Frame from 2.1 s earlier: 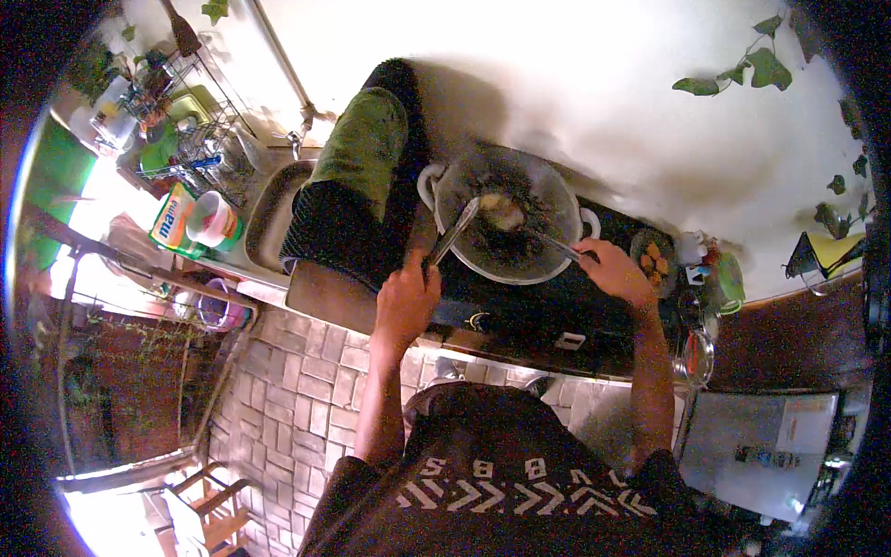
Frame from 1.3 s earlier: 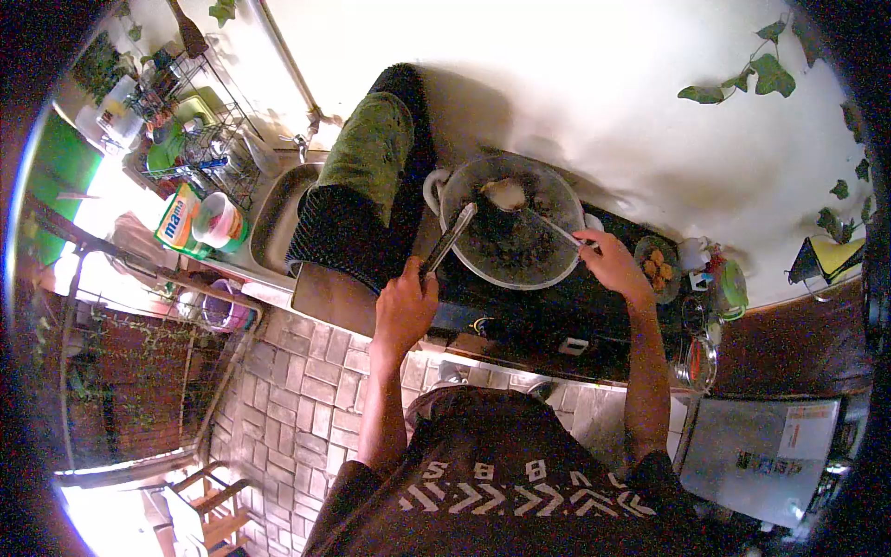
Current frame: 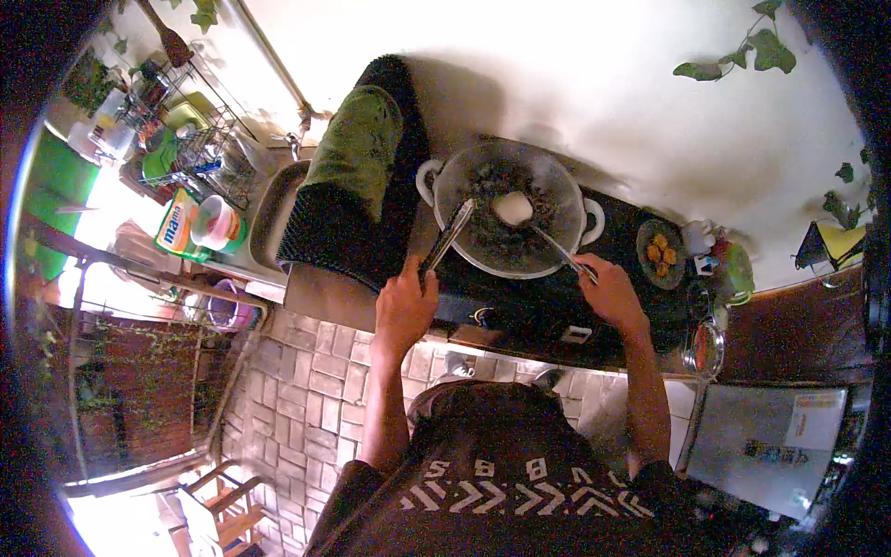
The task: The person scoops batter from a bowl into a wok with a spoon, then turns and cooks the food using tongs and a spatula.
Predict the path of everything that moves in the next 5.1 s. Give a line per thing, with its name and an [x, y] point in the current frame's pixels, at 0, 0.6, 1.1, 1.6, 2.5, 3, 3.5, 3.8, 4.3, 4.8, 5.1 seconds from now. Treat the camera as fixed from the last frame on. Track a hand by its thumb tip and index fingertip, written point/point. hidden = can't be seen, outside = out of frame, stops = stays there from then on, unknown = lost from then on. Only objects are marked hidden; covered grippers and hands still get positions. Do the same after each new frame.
metal tongs: [447, 238] [456, 234] [456, 235] [454, 235] [461, 225] [469, 202] [474, 201] [476, 215] stops
long metal spatula: [547, 238] [549, 238] [554, 239] [554, 239] [574, 232] [567, 229] [583, 222] stops
left hand: [429, 272]/[418, 262] [436, 269]/[425, 258] [437, 269]/[426, 257] [435, 268]/[425, 257] [442, 250]/[431, 241] [450, 213]/[439, 206] [457, 216]/[448, 213] [460, 229]/[452, 224] stops
right hand: [583, 274]/[579, 257] [588, 273]/[583, 258] [590, 272]/[585, 254] [589, 274]/[583, 255] [609, 272]/[607, 256] [597, 269]/[593, 253] [609, 259]/[607, 244] [605, 267]/[603, 253] [602, 281]/[603, 262] [590, 287]/[591, 269] [589, 284]/[591, 265]

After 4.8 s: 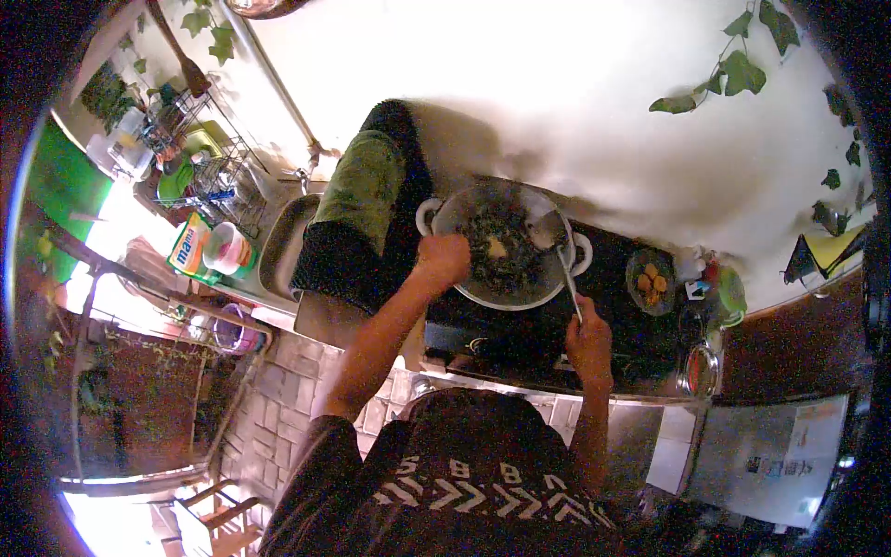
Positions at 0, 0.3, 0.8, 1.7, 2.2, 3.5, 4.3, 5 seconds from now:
metal tongs: [472, 245] [469, 248] [463, 244] [460, 245] [468, 245] [503, 247] [466, 238] [483, 235]
long metal spatula: [564, 266] [564, 260] [542, 271] [551, 271] [548, 278] [590, 273] [581, 275] [596, 279]
pale yellow fritter piece: [496, 246] [488, 247] [480, 251] [488, 247] [493, 245] [529, 245] [500, 236] [508, 244]
left hand: [457, 265]/[453, 261] [452, 263]/[447, 258] [446, 255]/[439, 253] [442, 258]/[435, 251] [448, 258]/[443, 257] [491, 268]/[487, 257] [450, 251]/[443, 245] [473, 242]/[470, 239]
right hand: [576, 317]/[577, 300] [574, 314]/[576, 296] [563, 319]/[563, 303] [571, 322]/[570, 305] [571, 321]/[570, 305] [610, 320]/[611, 304] [605, 325]/[604, 309] [616, 331]/[614, 314]

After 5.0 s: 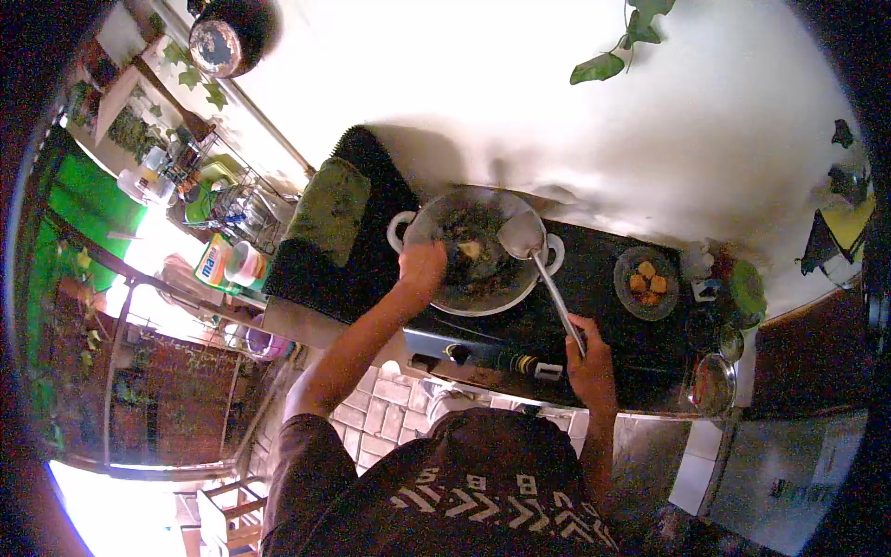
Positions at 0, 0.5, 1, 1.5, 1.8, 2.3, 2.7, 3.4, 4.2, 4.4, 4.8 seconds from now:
metal tongs: [447, 242] [443, 240] [436, 250] [449, 242] [448, 242] [451, 256] [431, 254] [408, 287] [430, 285] [432, 279] [438, 277]
long metal spatula: [547, 280] [540, 279] [537, 284] [555, 292] [550, 283] [555, 285] [549, 288] [519, 272] [511, 281] [505, 280] [514, 280]
left hand: [436, 250]/[435, 247] [421, 247]/[421, 244] [417, 260]/[414, 255] [434, 240]/[434, 237] [426, 240]/[428, 239] [425, 258]/[424, 254] [411, 275]/[407, 270] [394, 309]/[386, 301] [418, 297]/[411, 296] [419, 296]/[417, 296] [425, 298]/[424, 299]
right hand: [572, 337]/[571, 318] [568, 336]/[569, 320] [565, 339]/[565, 321] [578, 353]/[579, 335] [577, 345]/[578, 326] [579, 347]/[580, 326] [576, 347]/[576, 328] [545, 316]/[544, 300] [540, 339]/[540, 314] [535, 344]/[537, 314] [539, 348]/[543, 318]

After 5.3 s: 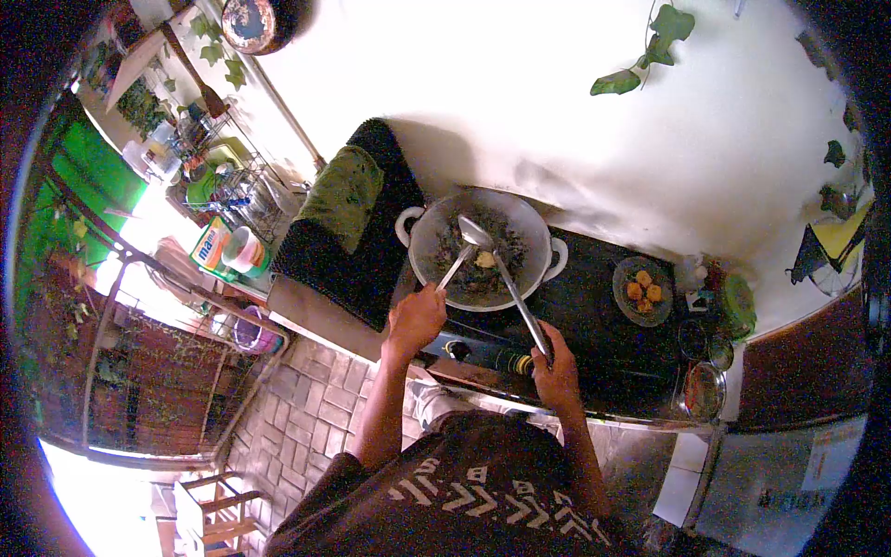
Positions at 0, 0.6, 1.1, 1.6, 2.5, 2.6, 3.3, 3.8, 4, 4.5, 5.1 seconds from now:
metal tongs: [451, 272] [460, 289] [449, 290] [449, 293] [450, 279] [450, 277] [466, 285] [466, 284] [449, 279] [454, 269] [456, 271]
long metal spatula: [508, 281] [495, 295] [505, 299] [505, 303] [519, 298] [516, 295] [516, 290] [517, 287] [535, 281] [547, 284] [553, 282]
left hand: [442, 292]/[433, 295] [449, 302]/[437, 311] [438, 308]/[426, 317] [437, 309]/[426, 318] [445, 297]/[432, 300] [445, 298]/[432, 301] [455, 305]/[442, 307] [451, 303]/[440, 305] [438, 299]/[426, 302] stops
right hand: [535, 351]/[539, 327] [524, 355]/[527, 329] [531, 352]/[527, 325] [536, 356]/[530, 330] [548, 344]/[543, 320] [544, 346]/[537, 320] [541, 347]/[538, 322] [545, 344]/[539, 322] [565, 341]/[558, 316] [571, 340]/[568, 317] [581, 342]/[578, 321]

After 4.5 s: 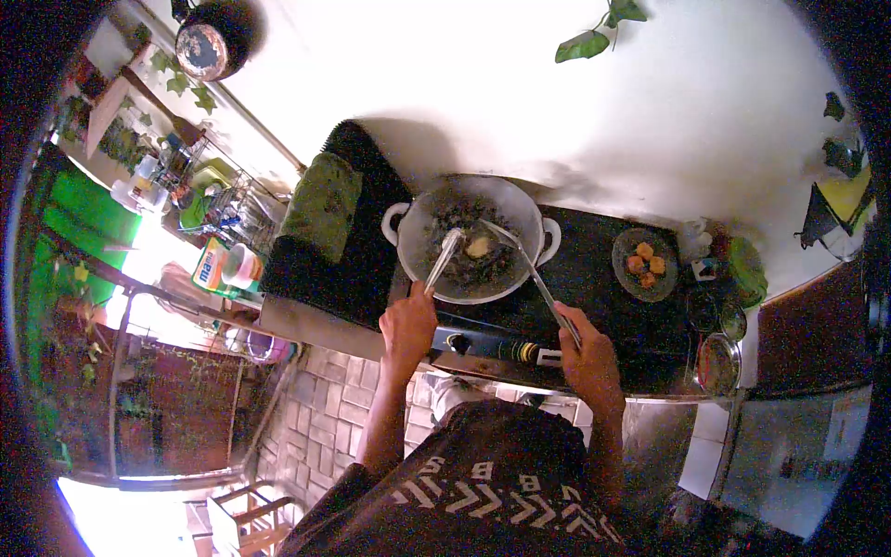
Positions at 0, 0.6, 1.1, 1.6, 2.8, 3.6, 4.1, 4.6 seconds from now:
metal tongs: [440, 265] [442, 267] [441, 268] [445, 269] [433, 290] [414, 286] [417, 286] [421, 281]
long metal spatula: [535, 273] [538, 271] [540, 266] [542, 267] [515, 290] [539, 257] [513, 260] [507, 258]
pale yellow fritter piece: [477, 246] [477, 246] [477, 246] [477, 246] [467, 249] [466, 248] [462, 253] [456, 250]
left hand: [429, 293]/[420, 298] [431, 297]/[422, 300] [427, 297]/[419, 300] [431, 301]/[424, 301] [425, 307]/[415, 313] [408, 312]/[402, 321] stops
right hand: [564, 330]/[560, 306] [573, 333]/[569, 310] [575, 328]/[571, 302] [572, 327]/[568, 302] [554, 332]/[548, 311] [560, 300]/[567, 286] [543, 294]/[545, 281] [540, 296]/[536, 276]

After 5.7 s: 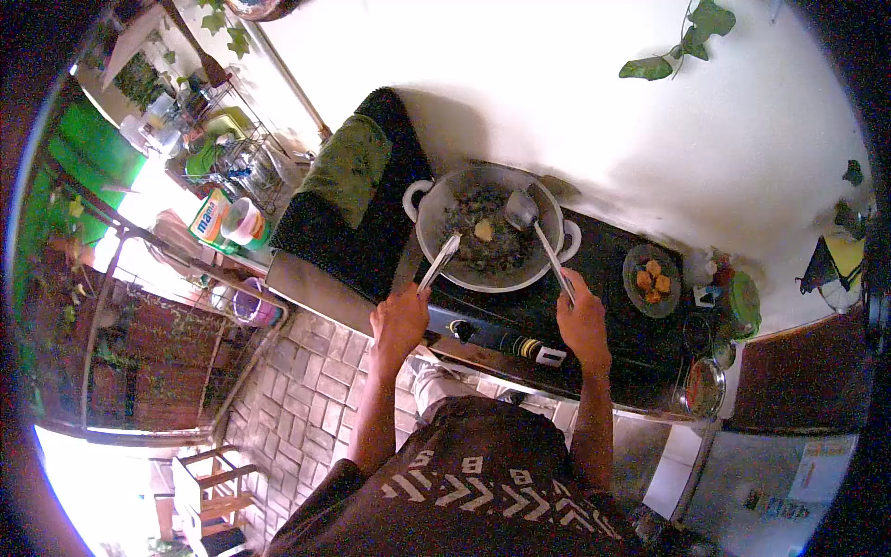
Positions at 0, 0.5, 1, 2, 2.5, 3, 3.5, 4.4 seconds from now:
long metal spatula: [544, 242] [537, 240] [546, 239] [531, 255] [524, 253] [533, 241] [550, 237] [539, 248]
right hand: [564, 293]/[566, 270] [557, 292]/[556, 267] [561, 292]/[561, 268] [552, 302]/[551, 280] [550, 298]/[548, 277] [552, 292]/[553, 272] [562, 288]/[563, 271] [554, 295]/[554, 280]

